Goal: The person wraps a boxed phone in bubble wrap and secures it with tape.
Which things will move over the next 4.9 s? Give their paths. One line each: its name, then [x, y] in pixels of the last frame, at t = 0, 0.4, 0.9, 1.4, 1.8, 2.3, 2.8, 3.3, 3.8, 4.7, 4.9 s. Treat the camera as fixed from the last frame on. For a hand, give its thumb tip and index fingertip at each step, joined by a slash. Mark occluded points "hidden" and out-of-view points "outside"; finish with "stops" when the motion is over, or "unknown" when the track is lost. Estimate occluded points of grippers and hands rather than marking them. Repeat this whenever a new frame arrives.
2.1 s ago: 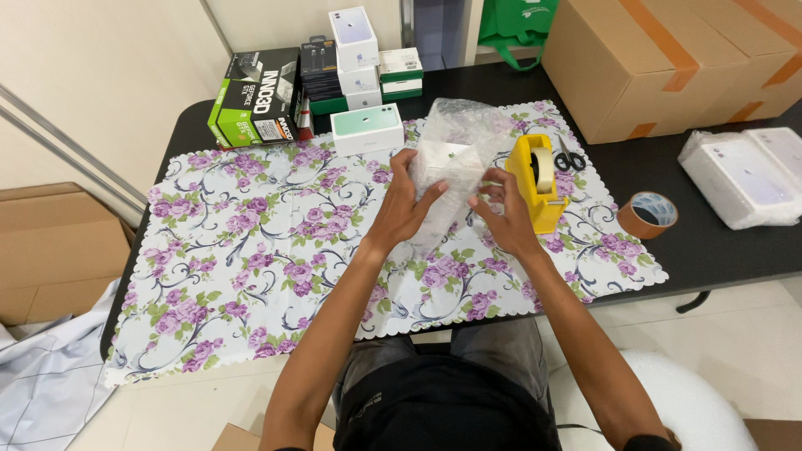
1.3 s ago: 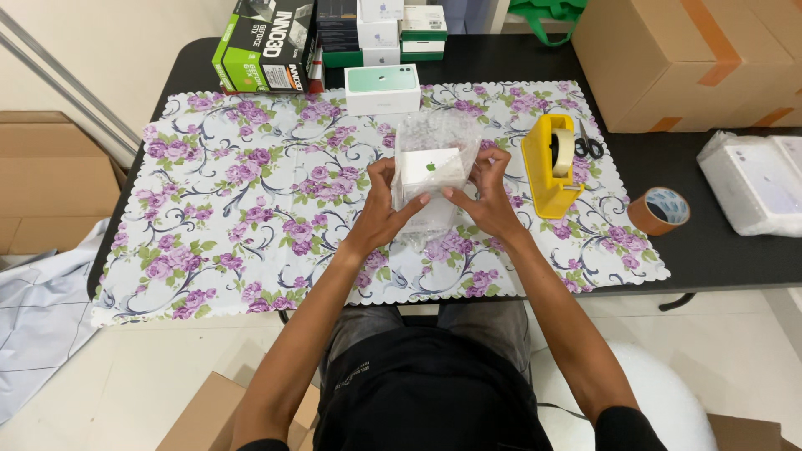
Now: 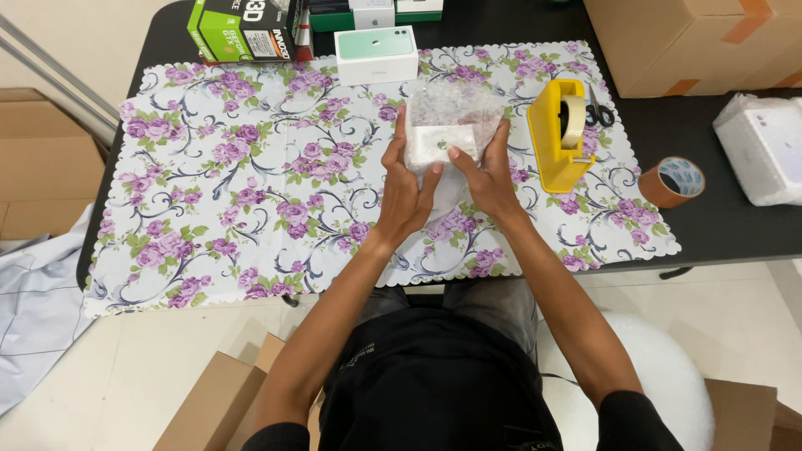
white phone box in bubble wrap: [444, 155] [441, 157] [442, 155] [436, 151] [437, 151] [439, 148] [437, 148] [436, 146] [427, 147] stops
left hand: [442, 162]/[410, 128] [436, 164]/[407, 137] [433, 155]/[402, 138] [431, 150]/[403, 131] [433, 140]/[396, 127] [432, 135]/[404, 123] [429, 136]/[406, 125] [427, 136]/[402, 122] [429, 142]/[402, 123] [419, 141]/[403, 121] [430, 138]/[400, 121]
right hand: [446, 150]/[473, 114] [449, 150]/[505, 110] [455, 141]/[494, 140] [461, 136]/[470, 141] [451, 131]/[492, 128] [461, 119]/[492, 115] [449, 118]/[484, 92] [449, 124]/[467, 118] [442, 138]/[446, 126] [431, 159]/[419, 141] [424, 174]/[424, 144]

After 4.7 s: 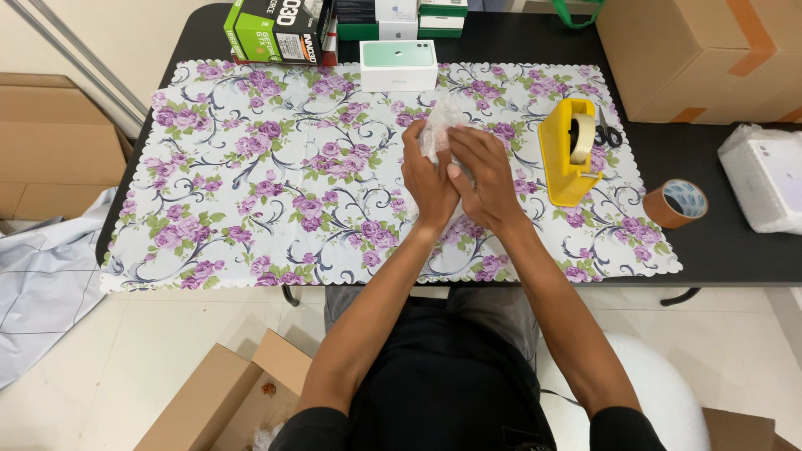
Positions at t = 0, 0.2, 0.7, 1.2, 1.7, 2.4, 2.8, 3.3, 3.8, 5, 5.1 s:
white phone box in bubble wrap: [447, 150] [447, 149] [453, 152] [450, 153] [448, 155] [452, 154] [457, 157] [467, 156] stops
left hand: [440, 143]/[426, 123] [451, 140]/[424, 123] [455, 143]/[425, 123] [451, 143]/[427, 120] [448, 148]/[425, 123] [440, 150]/[433, 123] [455, 152]/[446, 124] [468, 148]/[455, 114] [485, 164]/[465, 113] [502, 171]/[464, 134] [502, 168]/[465, 132]
right hand: [452, 158]/[441, 141] [444, 173]/[445, 146] [456, 124]/[472, 74] [459, 144]/[457, 129] [459, 155]/[451, 148] [451, 170]/[445, 158] [457, 168]/[452, 159] [466, 158]/[485, 143] [498, 123]/[490, 108] [481, 134]/[480, 144] [482, 132]/[482, 144]

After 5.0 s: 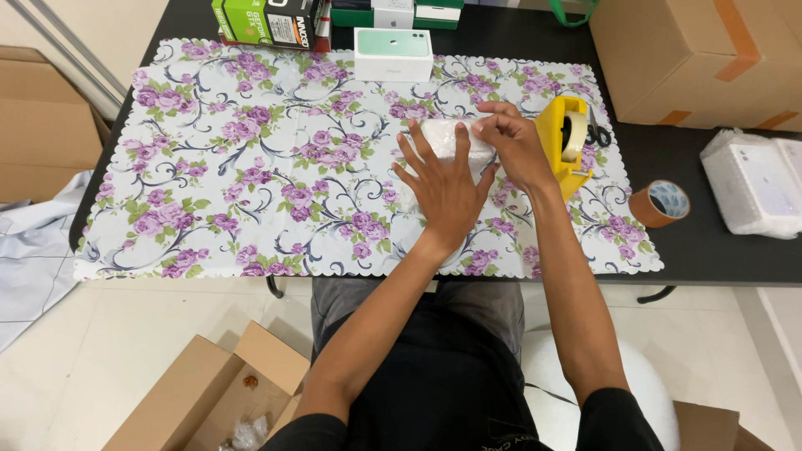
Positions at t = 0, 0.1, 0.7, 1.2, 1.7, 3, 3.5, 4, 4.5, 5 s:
white phone box in bubble wrap: [456, 147] [457, 143] [463, 147] [456, 142] [462, 146] [556, 159] [556, 156] [557, 156] [556, 153] [535, 141]
strip of clear tape: hidden hidden hidden hidden hidden hidden hidden [575, 175] [576, 172] [615, 160]
left hand: [494, 165]/[458, 125] [495, 162]/[459, 124] [480, 168]/[474, 115] [475, 164]/[467, 117] [480, 167]/[474, 112] [563, 182]/[575, 133] [560, 181]/[574, 130] [560, 182]/[573, 130] [562, 180]/[575, 126] [550, 171]/[553, 116]
right hand: [475, 126]/[474, 137] [476, 125]/[476, 136] [485, 124]/[481, 136] [480, 111]/[477, 124] [481, 123]/[474, 133] [579, 157]/[577, 170] [582, 176]/[590, 191] [572, 174]/[570, 184] [572, 172]/[577, 178] [624, 144]/[627, 150]

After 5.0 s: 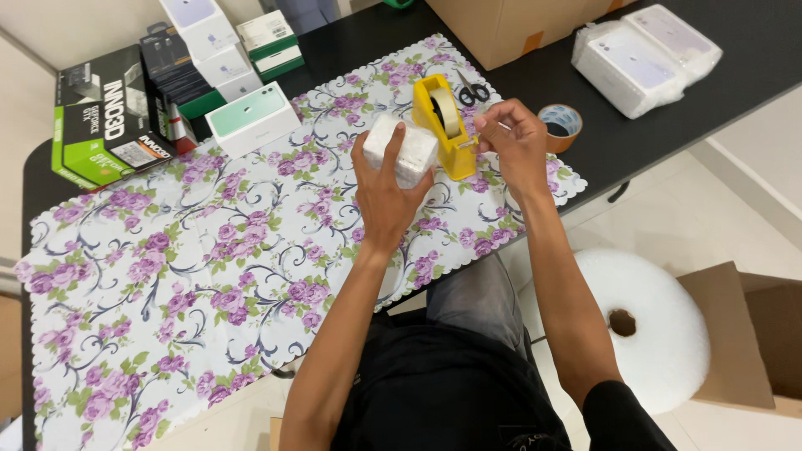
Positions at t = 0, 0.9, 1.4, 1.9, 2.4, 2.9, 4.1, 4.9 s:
white phone box in bubble wrap: [401, 152] [310, 198] [313, 200] [315, 199] [313, 195] [308, 195] [306, 194] [291, 181]
strip of clear tape: [477, 133] [316, 178] [321, 187] [332, 188] [332, 189] [324, 190] hidden hidden
left hand: [432, 169]/[401, 124] [343, 203]/[304, 171] [348, 205]/[306, 173] [348, 207]/[309, 174] [347, 206]/[315, 174] [345, 205]/[316, 193] [339, 207]/[305, 198] [226, 207]/[247, 226]
right hand: [476, 115]/[482, 119] [315, 175]/[331, 185] [320, 186]/[337, 189] [339, 186]/[362, 181] [343, 190]/[367, 180] [334, 189]/[358, 182] [340, 230]/[342, 208] [336, 224]/[337, 138]

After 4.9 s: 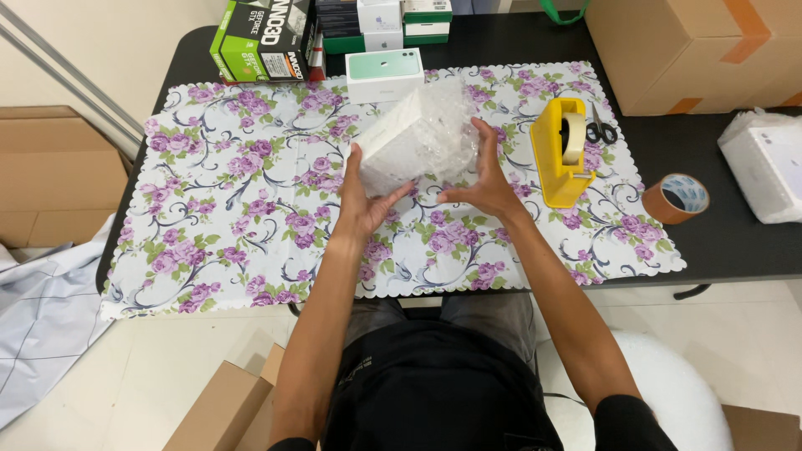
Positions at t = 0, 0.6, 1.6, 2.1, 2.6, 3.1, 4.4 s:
white phone box in bubble wrap: [414, 140] [421, 186] [415, 167] [401, 159] [391, 164] [391, 169] [407, 177]
left hand: [353, 139]/[352, 165] [423, 165]/[401, 143] [440, 175]/[370, 122] [431, 168]/[358, 123] [421, 152]/[344, 119] [419, 154]/[334, 133] [398, 173]/[393, 173]
right hand: [437, 195]/[470, 118] [440, 148]/[446, 130] [461, 139]/[480, 102] [447, 143]/[476, 109] [440, 147]/[456, 122] [428, 167]/[453, 130] [429, 159]/[436, 118]

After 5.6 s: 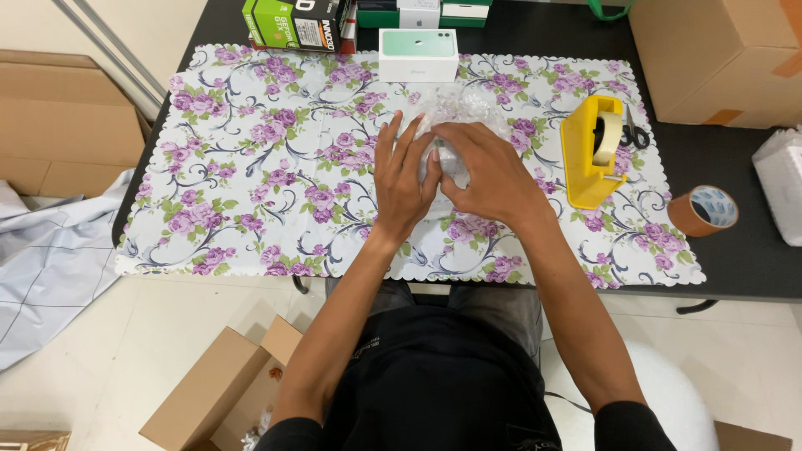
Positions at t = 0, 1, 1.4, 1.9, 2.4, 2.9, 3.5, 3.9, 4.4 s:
left hand: [435, 149]/[433, 135] [435, 155]/[443, 127] [429, 149]/[436, 122] [433, 157]/[444, 148] [469, 168]/[461, 147] [463, 162]/[456, 144] [454, 158]/[436, 135] [460, 158]/[445, 137] [477, 158]/[467, 147]
right hand: [450, 175]/[433, 133] [441, 168]/[431, 145] [450, 168]/[454, 123] [438, 112]/[457, 72] [454, 119]/[448, 114] [459, 133]/[443, 128] [467, 172]/[435, 141] [492, 105]/[497, 86] [474, 126]/[487, 127]

